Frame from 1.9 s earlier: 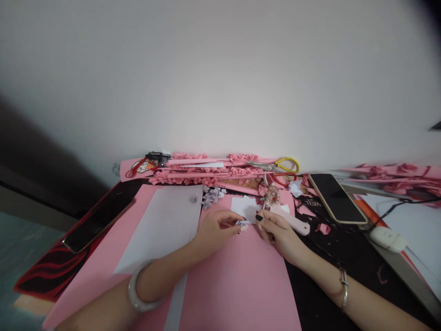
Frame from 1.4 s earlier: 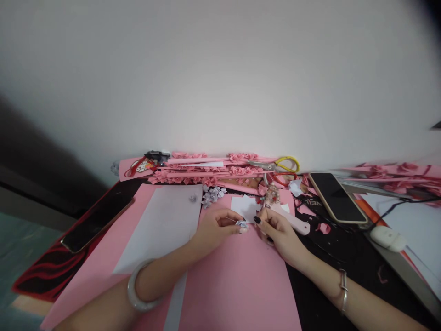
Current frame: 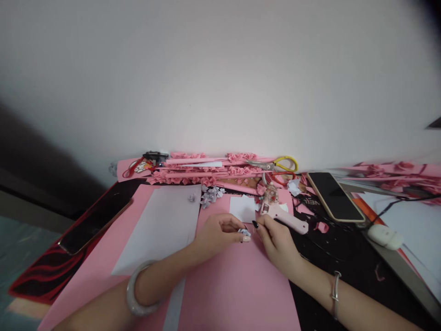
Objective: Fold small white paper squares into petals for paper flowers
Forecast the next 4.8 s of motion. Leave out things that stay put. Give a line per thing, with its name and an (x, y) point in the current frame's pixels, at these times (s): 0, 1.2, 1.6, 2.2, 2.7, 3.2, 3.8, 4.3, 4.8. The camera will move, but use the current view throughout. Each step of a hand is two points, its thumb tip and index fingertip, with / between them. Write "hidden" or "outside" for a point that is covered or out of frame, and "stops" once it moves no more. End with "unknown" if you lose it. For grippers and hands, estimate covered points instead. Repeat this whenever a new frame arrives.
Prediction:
small white paper flower: (244, 233) (208, 195) (207, 197) (205, 198) (206, 199) (206, 199) hidden hidden hidden
left hand: (249, 239)/(245, 232) (207, 188)/(212, 182) (205, 187)/(208, 186) (193, 179)/(206, 184) (207, 189)/(208, 180) (195, 180)/(204, 172) (238, 229)/(238, 223) (232, 216)/(227, 227) (224, 206)/(233, 215)
right hand: (258, 225)/(259, 236) (253, 233)/(266, 248) (255, 231)/(259, 240) (254, 230)/(262, 245) (253, 230)/(262, 245) (254, 229)/(260, 244) (254, 229)/(253, 239) (253, 226)/(255, 236) (250, 227)/(245, 221)

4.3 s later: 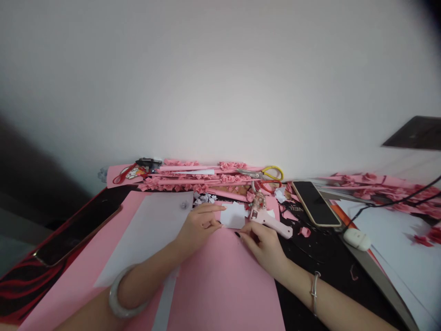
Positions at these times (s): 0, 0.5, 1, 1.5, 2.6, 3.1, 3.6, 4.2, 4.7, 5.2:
white paper square: (234, 216) (231, 216) (233, 215) (237, 227) (228, 203) (226, 206) (238, 225) (234, 223) (233, 224) (230, 226)
white paper square: hidden hidden hidden (247, 237) (243, 229) (243, 229) hidden hidden hidden hidden
left hand: (222, 221)/(217, 232) (215, 211)/(223, 220) (217, 210)/(224, 211) (228, 228)/(221, 240) (212, 212)/(222, 203) (214, 211)/(219, 203) (229, 223)/(230, 202) (234, 227)/(240, 224) (235, 233)/(241, 229) (233, 239)/(239, 233)
right hand: (242, 231)/(244, 240) (239, 231)/(234, 226) (249, 220)/(239, 217) (253, 219)/(244, 214) (249, 220)/(248, 222) (252, 217)/(248, 219) (248, 223)/(239, 227) (254, 230)/(241, 212) (251, 233)/(236, 220) (247, 236)/(230, 226)

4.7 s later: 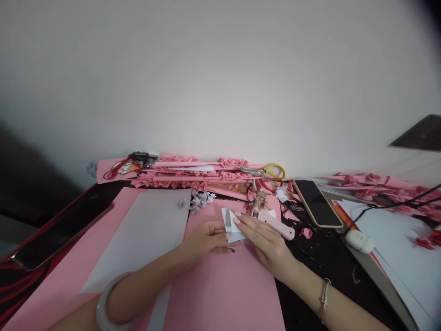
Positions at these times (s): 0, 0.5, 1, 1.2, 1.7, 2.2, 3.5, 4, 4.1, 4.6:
white paper square: (234, 226) (231, 228) (230, 227) (229, 227) (229, 227) (229, 227) (230, 227) (230, 227) (230, 227) (237, 240)
left hand: (236, 236)/(242, 231) (234, 243)/(240, 236) (229, 239)/(239, 234) (229, 238)/(237, 236) (231, 238)/(242, 232) (231, 238)/(242, 230) (232, 238)/(241, 234) (231, 238)/(242, 231) (231, 238)/(242, 230) (236, 245)/(243, 235)
right hand: (252, 236)/(238, 223) (248, 239)/(231, 229) (245, 242)/(229, 231) (245, 243)/(229, 232) (245, 242)/(228, 231) (245, 242)/(228, 230) (245, 242)/(227, 231) (245, 242)/(228, 232) (245, 243)/(227, 232) (250, 235)/(243, 228)

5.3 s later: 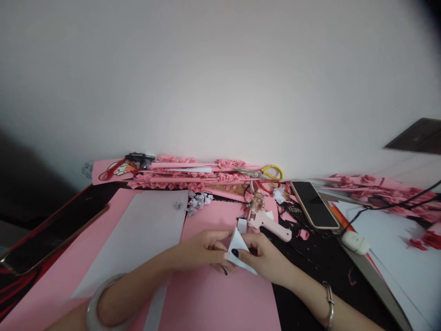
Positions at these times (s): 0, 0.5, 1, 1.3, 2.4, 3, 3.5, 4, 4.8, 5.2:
white paper square: (238, 252) (234, 244) (231, 231) (237, 244) (239, 246) (229, 226) (228, 226) (228, 243) (237, 233) (233, 235)
left hand: (234, 261)/(244, 238) (234, 253)/(241, 248) (230, 235)/(233, 233) (232, 249)/(227, 251) (233, 249)/(233, 250) (230, 234)/(233, 225) (231, 240)/(235, 223) (237, 265)/(243, 247) (234, 234)/(238, 245) (233, 236)/(240, 239)
right hand: (234, 253)/(237, 263) (234, 240)/(240, 257) (239, 232)/(250, 254) (231, 250)/(241, 255) (247, 224)/(242, 236) (243, 237)/(233, 222) (243, 239)/(231, 228) (237, 249)/(239, 260) (242, 229)/(235, 230) (244, 232)/(233, 231)

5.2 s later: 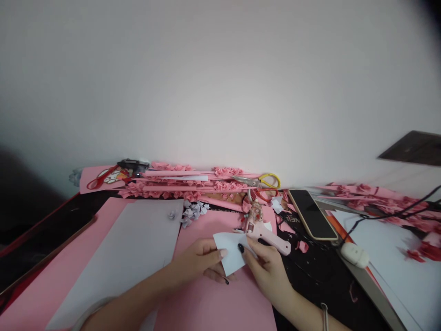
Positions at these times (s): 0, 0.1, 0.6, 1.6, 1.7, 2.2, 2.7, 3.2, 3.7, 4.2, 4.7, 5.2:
white paper square: (231, 251) (231, 251) (229, 247) (228, 246) (228, 246) (228, 246) (228, 247) (233, 256) (236, 263) (235, 262) (229, 247) (234, 262)
left hand: (230, 253)/(238, 255) (233, 263)/(239, 261) (233, 265)/(238, 253) (232, 265)/(239, 257) (230, 262)/(238, 257) (230, 262)/(240, 251) (232, 260)/(241, 254) (229, 264)/(240, 253) (229, 269)/(242, 257) (232, 266)/(226, 267) (230, 251)/(222, 253) (229, 261)/(223, 263)
right hand: (242, 249)/(230, 247) (243, 249)/(230, 243) (246, 254)/(228, 240) (239, 258)/(222, 244) (239, 258)/(222, 244) (238, 258)/(223, 245) (237, 259)/(222, 246) (240, 253)/(238, 251) (236, 254)/(249, 269) (234, 254)/(251, 269) (234, 248)/(245, 272) (230, 266)/(241, 271)

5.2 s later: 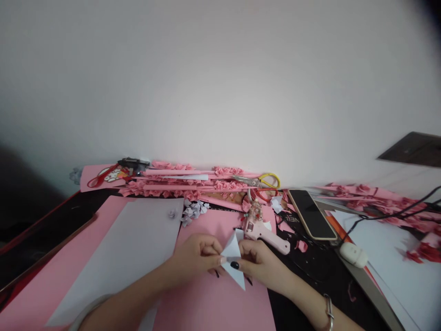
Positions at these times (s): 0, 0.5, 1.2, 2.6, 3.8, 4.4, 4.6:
white paper square: (233, 260) (236, 281) (235, 287) (228, 246) (228, 252) (231, 245) (231, 251)
left hand: (228, 259)/(222, 262) (231, 277)/(223, 276) (230, 285)/(222, 285) (228, 256)/(229, 232) (228, 253)/(232, 257) (224, 242)/(231, 240) (220, 243)/(228, 240)
right hand: (229, 264)/(240, 270) (231, 265)/(241, 269) (239, 250)/(248, 267) (242, 241)/(227, 237) (234, 247)/(231, 250) (245, 237)/(235, 229) (248, 238)/(237, 240)

